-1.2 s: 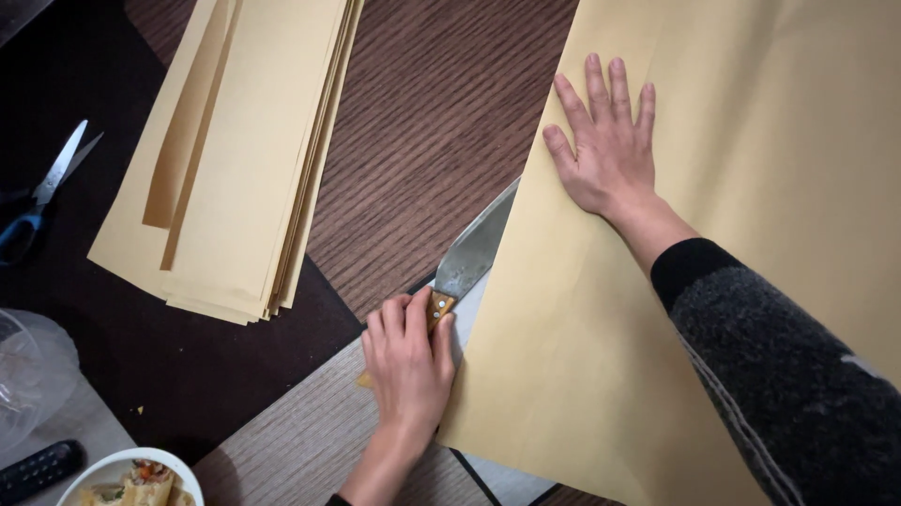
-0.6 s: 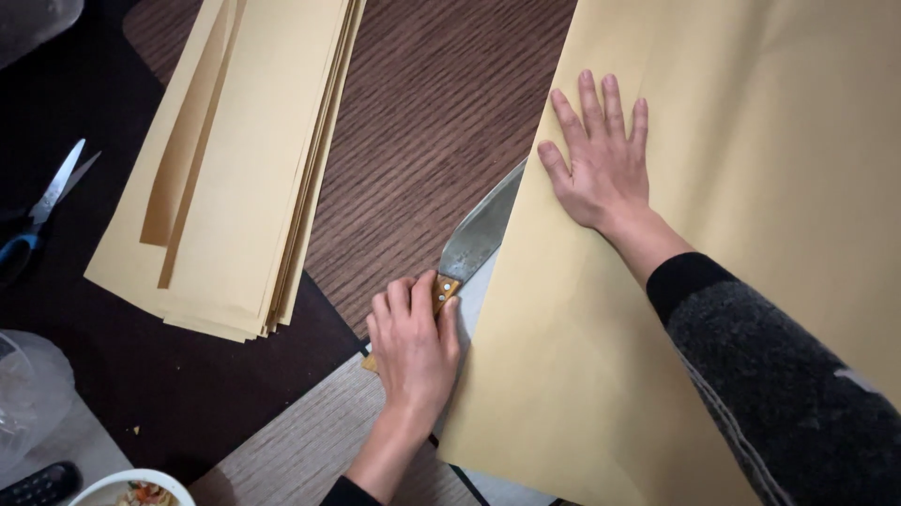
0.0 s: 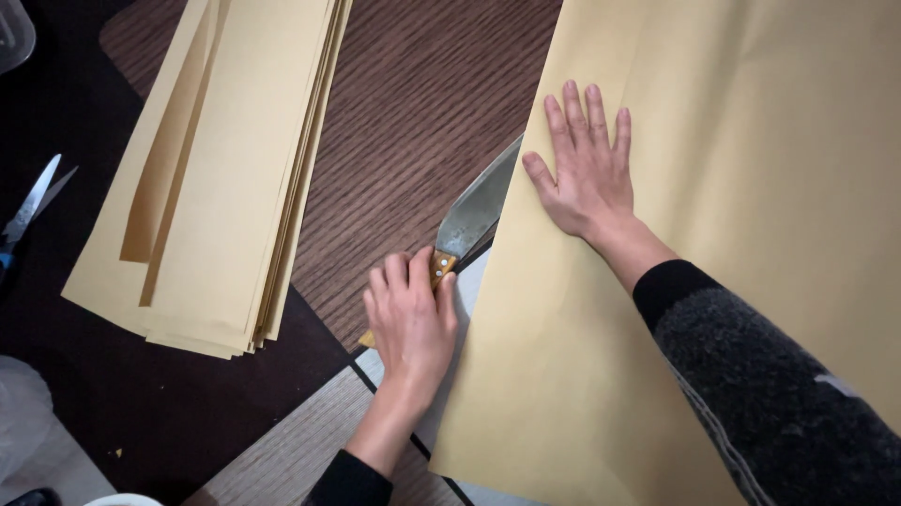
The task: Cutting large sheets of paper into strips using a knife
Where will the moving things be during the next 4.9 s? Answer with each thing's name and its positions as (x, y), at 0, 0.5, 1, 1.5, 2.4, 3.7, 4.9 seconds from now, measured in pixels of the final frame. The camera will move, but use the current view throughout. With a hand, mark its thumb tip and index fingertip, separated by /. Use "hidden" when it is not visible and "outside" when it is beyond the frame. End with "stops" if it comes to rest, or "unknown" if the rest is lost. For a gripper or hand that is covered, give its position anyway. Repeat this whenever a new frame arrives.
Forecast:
large knife with wooden handle: (460, 233) (467, 206) (473, 220) (477, 191) (498, 122) (507, 92) (531, 21)
left hand: (447, 277)/(424, 248) (452, 249)/(433, 223) (460, 261)/(439, 232) (470, 238)/(449, 209) (487, 171)/(466, 142) (494, 141)/(475, 112) (515, 75)/(496, 44)

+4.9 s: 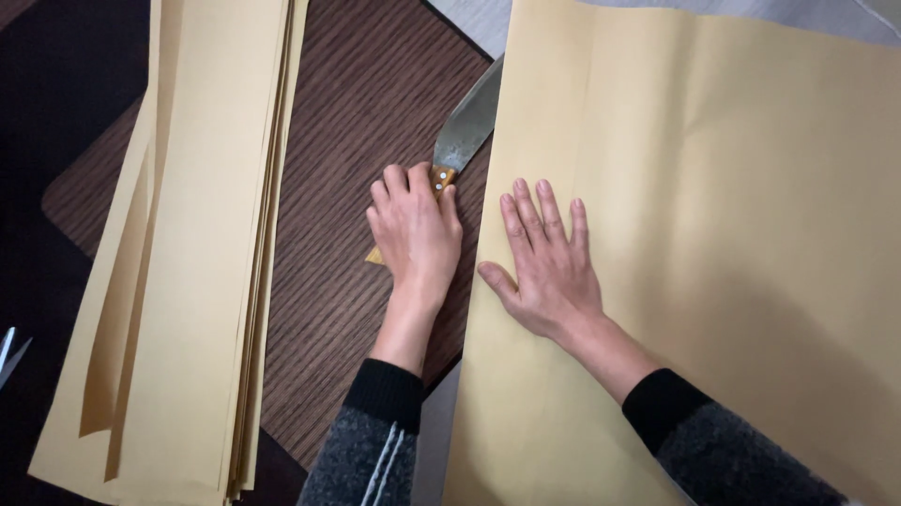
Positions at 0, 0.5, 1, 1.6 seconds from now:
large knife with wooden handle: (456, 146) (460, 118) (470, 85) (452, 104)
left hand: (453, 197)/(427, 174) (457, 167)/(433, 148) (464, 133)/(439, 116) (446, 157)/(420, 145)

